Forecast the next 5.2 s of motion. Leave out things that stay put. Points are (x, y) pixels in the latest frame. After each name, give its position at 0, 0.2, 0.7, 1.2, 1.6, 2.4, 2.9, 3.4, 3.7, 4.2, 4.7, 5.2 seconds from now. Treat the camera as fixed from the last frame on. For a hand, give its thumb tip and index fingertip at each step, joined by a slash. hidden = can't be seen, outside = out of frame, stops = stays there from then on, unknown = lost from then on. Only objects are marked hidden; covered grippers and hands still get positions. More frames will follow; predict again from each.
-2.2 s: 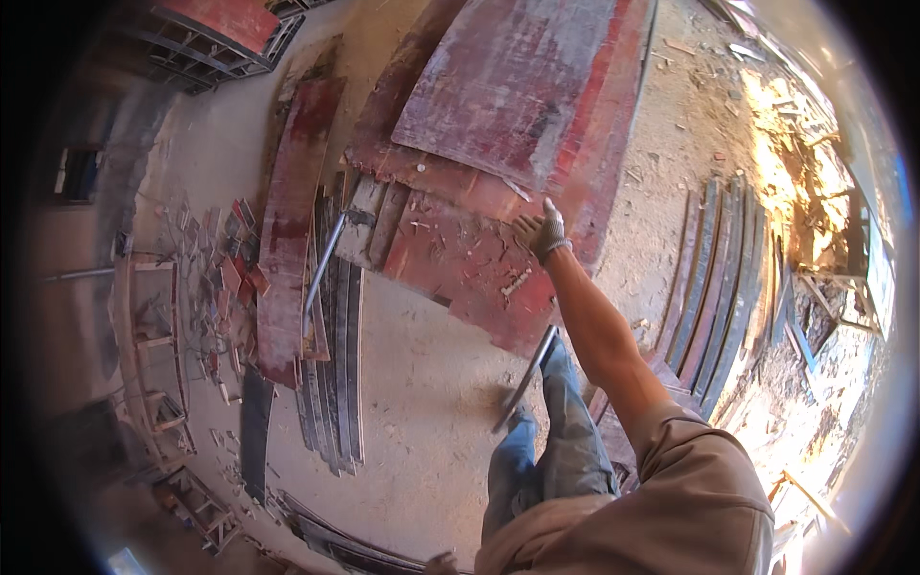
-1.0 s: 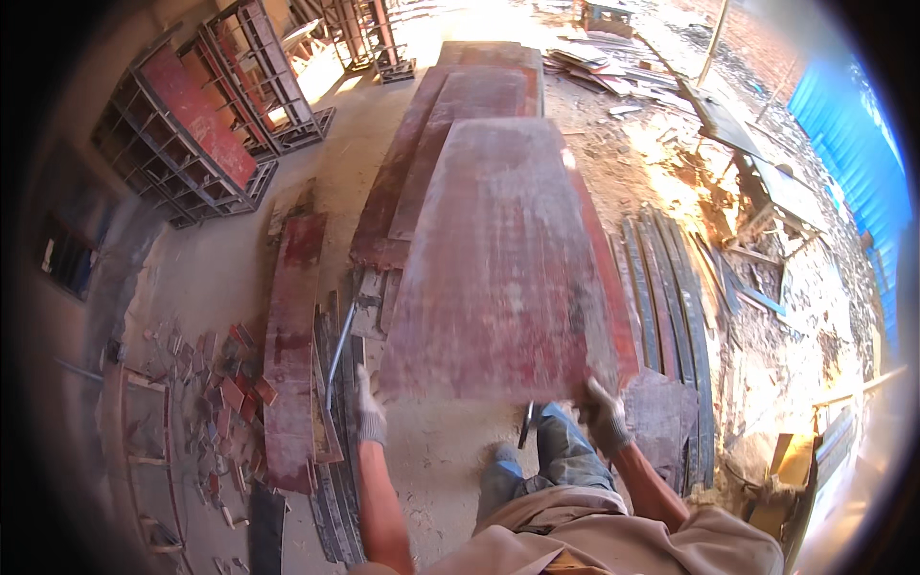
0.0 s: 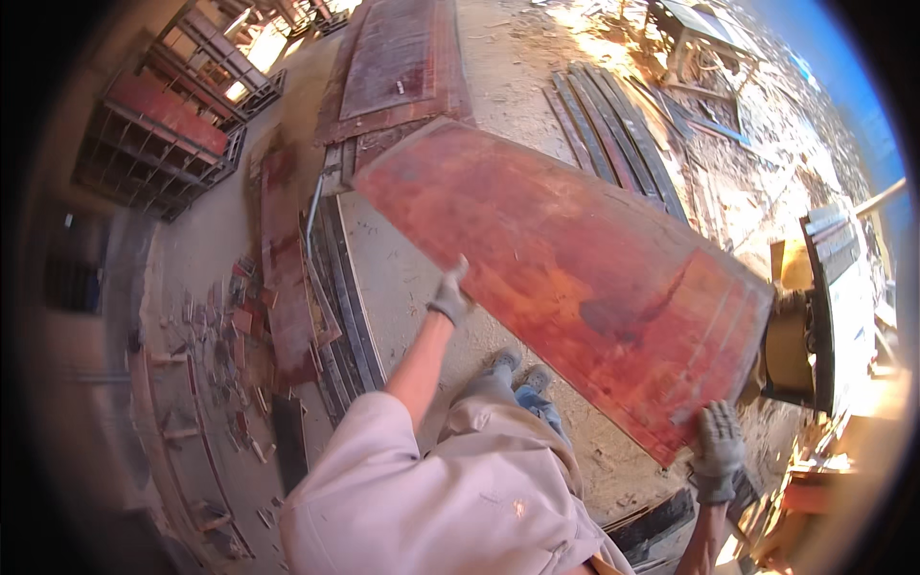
large red plywood sheet: (568, 266) (608, 296) (587, 333) (594, 413) (712, 477) (845, 415) (825, 389) stops
left hand: (463, 256)/(478, 257) (508, 307)/(514, 305) (487, 314)/(507, 314) (445, 255)/(455, 253) (655, 338)/(663, 337) (816, 374)/(817, 373) (792, 356)/(776, 335) (798, 336)/(806, 325) (803, 331)/(810, 322) (808, 333)/(817, 324) stops
right hand: (704, 434)/(706, 411) (707, 468)/(726, 442) (605, 439)/(600, 437) (620, 522)/(621, 515) outside (783, 552)/(785, 547) (779, 530)/(769, 528) (781, 518)/(771, 516) (783, 514)/(776, 505) stops

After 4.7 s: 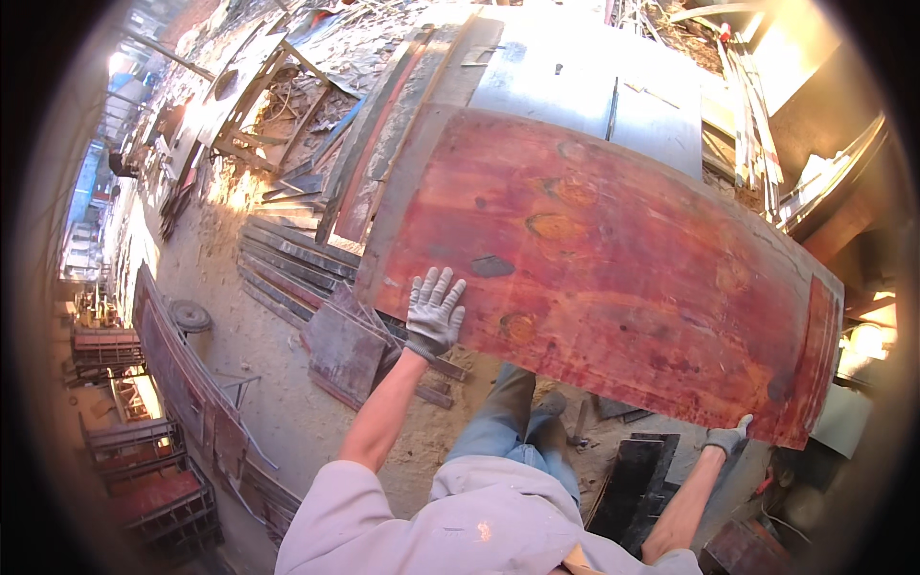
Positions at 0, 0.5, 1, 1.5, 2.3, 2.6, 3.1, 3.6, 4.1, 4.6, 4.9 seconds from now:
large red plywood sheet: (611, 266) (620, 268) (625, 265) (626, 235) (639, 152) (639, 153) (640, 128) (642, 108) (728, 156) (715, 322) (667, 422)
red plywood panel with a grey edge: hidden hidden hidden hidden hidden hidden hidden hidden (545, 55) (541, 57) (536, 33)
left hand: (462, 310)/(461, 281) (464, 306)/(465, 279) (463, 304)/(465, 279) (474, 266)/(478, 241) (505, 168)/(509, 145) (529, 167)/(506, 142) (541, 136)/(534, 116) (549, 106)/(541, 90) (536, 91)/(497, 76) (503, 55)/(510, 67) (522, 21)/(524, 23)
right hand: (755, 411)/(745, 405) (753, 407)/(744, 403) (756, 407)/(747, 400) (765, 378)/(759, 379) (779, 290)/(767, 288) (767, 276)/(755, 271) (776, 252)/(764, 250) (779, 220)/(768, 217) (786, 264)/(780, 261) (725, 442)/(719, 435) (690, 490)/(685, 487)

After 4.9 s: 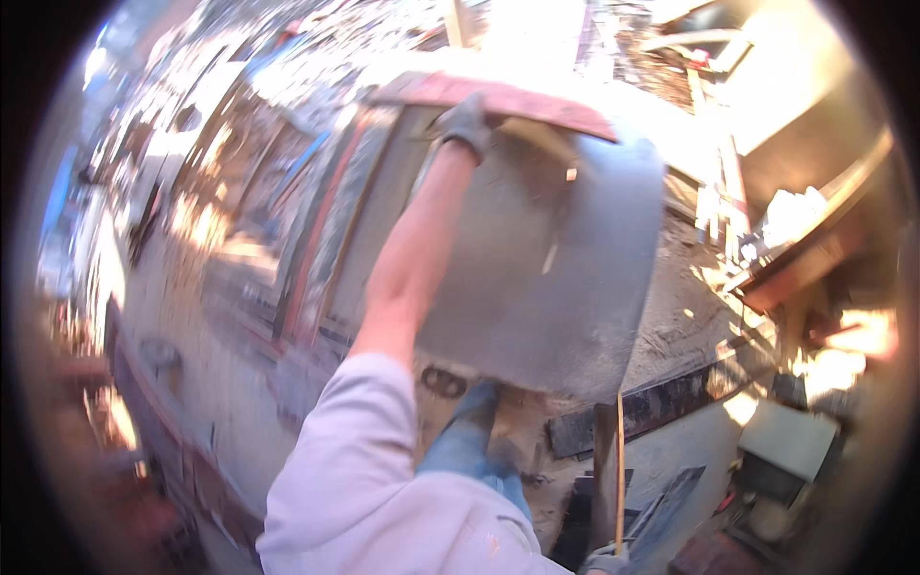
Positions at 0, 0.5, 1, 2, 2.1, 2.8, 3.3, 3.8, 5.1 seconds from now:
large red plywood sheet: (611, 474) (596, 469) (558, 460) (478, 498) (476, 497) (484, 479) (494, 489) (493, 560) (482, 472)
red plywood panel with a grey edge: (489, 103) (325, 349) (228, 460) (238, 432) (239, 431) (229, 431) (311, 401) stops
left hand: (473, 93)/(476, 93) (282, 469)/(276, 451) (243, 546)/(244, 536) (224, 512)/(232, 505) (223, 511)/(231, 505) (212, 515)/(218, 505) (378, 497)/(402, 493) outside (343, 499)/(335, 494)
right hand: (633, 533)/(628, 530) (627, 510)/(622, 509) (605, 522)/(601, 522) (564, 528)/(562, 530) (563, 529)/(561, 531) (567, 531)/(565, 536) (574, 546)/(570, 547) outside (637, 525)/(637, 515)

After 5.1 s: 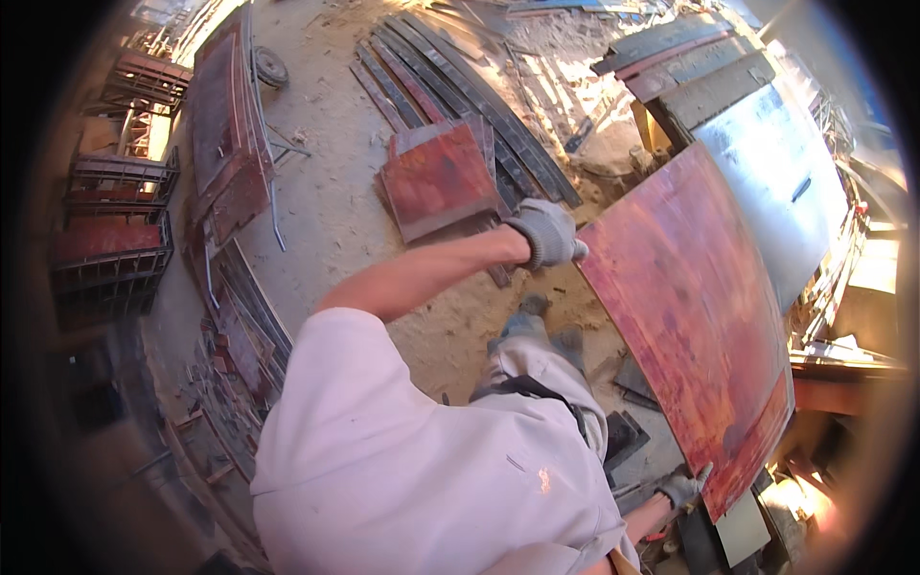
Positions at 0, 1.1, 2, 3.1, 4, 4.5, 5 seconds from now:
large red plywood sheet: (697, 316) (708, 294) (740, 237) (770, 219) (794, 189) (823, 247) (770, 325)
left hand: (583, 253)/(552, 247) (591, 206)/(583, 220) (680, 222)/(695, 206) (722, 185)/(731, 169) (768, 161)/(771, 144) (788, 142)/(789, 127) (775, 119)/(750, 96)
right hand: (708, 465)/(708, 457) (706, 453)/(707, 436) (742, 383)/(736, 371) (779, 395)/(769, 398) (820, 336)/(811, 347) (837, 321)/(827, 333) (774, 421)/(766, 425)

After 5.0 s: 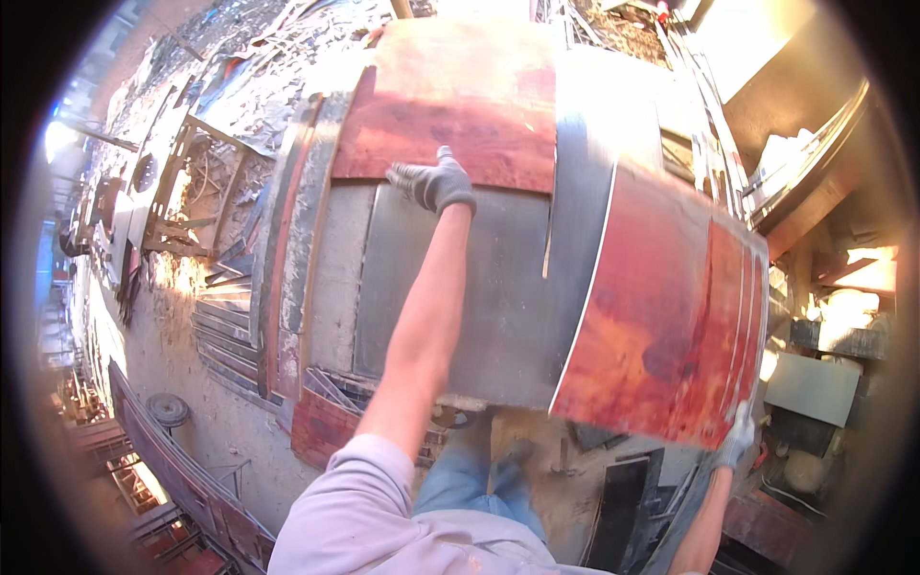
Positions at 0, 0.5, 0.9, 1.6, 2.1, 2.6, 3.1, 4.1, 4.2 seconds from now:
large red plywood sheet: (668, 309) (664, 337) (654, 373) (657, 380) (642, 402) (501, 432) (431, 349) (429, 342) (430, 339)
square red plywood panel: (453, 108) (459, 93) (454, 85) (229, 558) (311, 440) stops
left hand: (439, 150)/(390, 170) (393, 122)/(404, 126) (410, 112)/(408, 111) outside (465, 508)/(473, 490) (392, 483)/(391, 473) (359, 408)/(366, 404) (375, 411)/(387, 412) (377, 408)/(390, 407)
right hand: (743, 404)/(739, 407) (735, 438)/(733, 441) (718, 473)/(709, 478) (712, 464)/(715, 462) (696, 489)/(695, 484) (597, 485)/(622, 473) (522, 439)/(558, 419) (453, 439)/(443, 409) (453, 437)/(442, 407)

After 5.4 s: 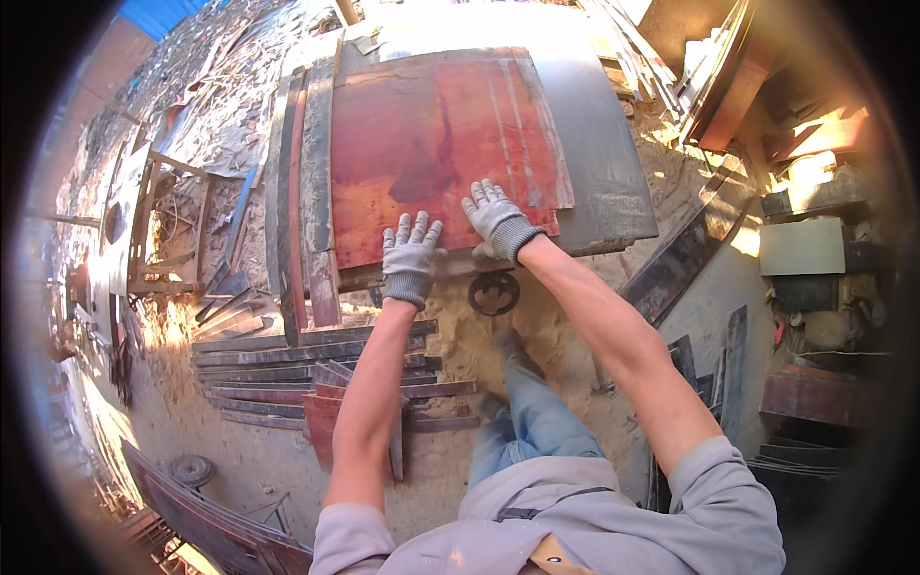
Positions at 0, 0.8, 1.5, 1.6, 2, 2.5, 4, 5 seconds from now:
large red plywood sheet: (443, 148) (428, 68) (417, 26) (417, 22) (411, 7) (313, 280) (362, 379) (362, 379)
narrow red plywood strip: hidden (521, 52) (521, 52) (521, 52) (521, 52) (521, 52) (521, 52) (550, 71)
left hand: (443, 250)/(436, 223) (429, 120)/(423, 101) (404, 138)/(385, 126) (409, 140)/(388, 130) (312, 128)/(350, 119) (290, 461)/(277, 440) (480, 463)/(482, 466) (489, 260)/(457, 237)
right hand: (479, 250)/(469, 197) (461, 122)/(454, 87) (449, 51)/(427, 32) (436, 32)/(426, 22) outside (371, 156)/(323, 182) (534, 109)/(547, 93) (636, 147)/(624, 125)

